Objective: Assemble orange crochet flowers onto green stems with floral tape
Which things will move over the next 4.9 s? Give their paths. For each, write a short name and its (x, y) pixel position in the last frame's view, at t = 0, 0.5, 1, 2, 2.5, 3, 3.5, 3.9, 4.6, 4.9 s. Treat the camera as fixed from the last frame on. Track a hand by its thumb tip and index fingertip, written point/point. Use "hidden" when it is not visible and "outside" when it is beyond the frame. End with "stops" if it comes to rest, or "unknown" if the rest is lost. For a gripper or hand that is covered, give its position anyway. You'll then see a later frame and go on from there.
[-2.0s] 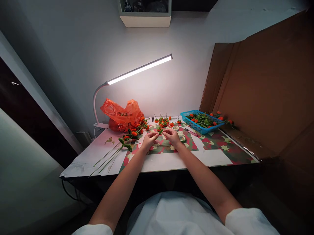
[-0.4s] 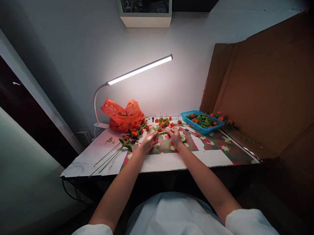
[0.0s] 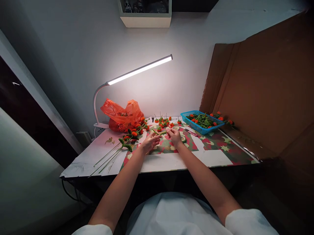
left hand: (161, 136)/(158, 135) (160, 136)/(157, 136) (162, 138)/(164, 140) (160, 133)/(160, 138) (160, 134)/(160, 140) (159, 133)/(158, 138) (157, 131)/(156, 135) (158, 132)/(158, 137) (161, 137)/(158, 140) (162, 137)/(160, 138)
right hand: (166, 129)/(168, 135) (168, 128)/(171, 134) (166, 129)/(170, 135) (167, 128)/(170, 134) (162, 133)/(162, 131) (164, 132)/(166, 132) (160, 135)/(162, 137) (159, 139)/(159, 141) (159, 136)/(160, 138) (160, 137)/(160, 138)

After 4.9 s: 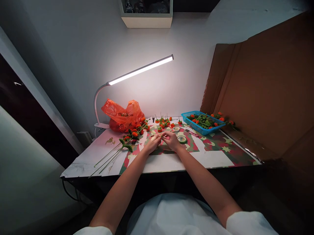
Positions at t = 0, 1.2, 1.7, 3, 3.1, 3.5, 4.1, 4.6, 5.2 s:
right hand: (160, 137)/(161, 138) (163, 132)/(166, 134) (163, 131)/(167, 133) (162, 134)/(164, 134) (161, 135)/(163, 135) (161, 136)/(164, 136) (163, 135)/(161, 136) (162, 137)/(161, 140) (162, 136)/(163, 137)

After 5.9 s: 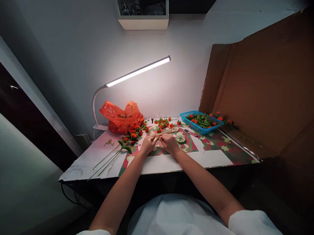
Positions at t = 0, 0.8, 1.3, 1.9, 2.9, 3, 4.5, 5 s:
right hand: (160, 139)/(160, 142) (160, 138)/(157, 137) (160, 139)/(154, 138) (159, 140)/(156, 138) (160, 141)/(159, 142) (160, 141)/(159, 142) (161, 138)/(162, 138) (162, 137)/(161, 136)

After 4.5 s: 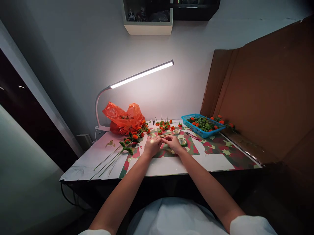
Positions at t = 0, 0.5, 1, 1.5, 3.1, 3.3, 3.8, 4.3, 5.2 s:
right hand: (162, 140)/(163, 140) (163, 139)/(162, 139) (163, 139)/(162, 139) (161, 139)/(161, 134) (163, 137)/(162, 137) (163, 138)/(162, 137) (162, 138)/(161, 138) (162, 138)/(160, 138) (165, 133)/(161, 134)

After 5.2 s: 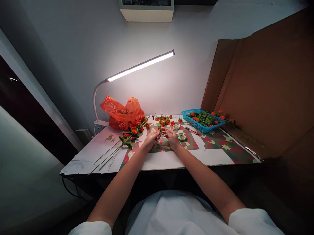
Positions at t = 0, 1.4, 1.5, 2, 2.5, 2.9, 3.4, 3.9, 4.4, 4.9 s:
left hand: (161, 132)/(158, 136) (160, 133)/(159, 132) (161, 133)/(157, 132) (162, 137)/(160, 137) (163, 138)/(159, 137) (165, 137)/(164, 137) (165, 137)/(163, 137) (163, 134)/(162, 134) stops
right hand: (165, 128)/(161, 129) (179, 127)/(177, 128) (176, 131)/(175, 131) (172, 134)/(170, 135) (175, 131)/(175, 132) (169, 134)/(167, 135) (164, 135)/(163, 130) (163, 137)/(163, 139) (163, 136)/(164, 139) (162, 135)/(163, 137)

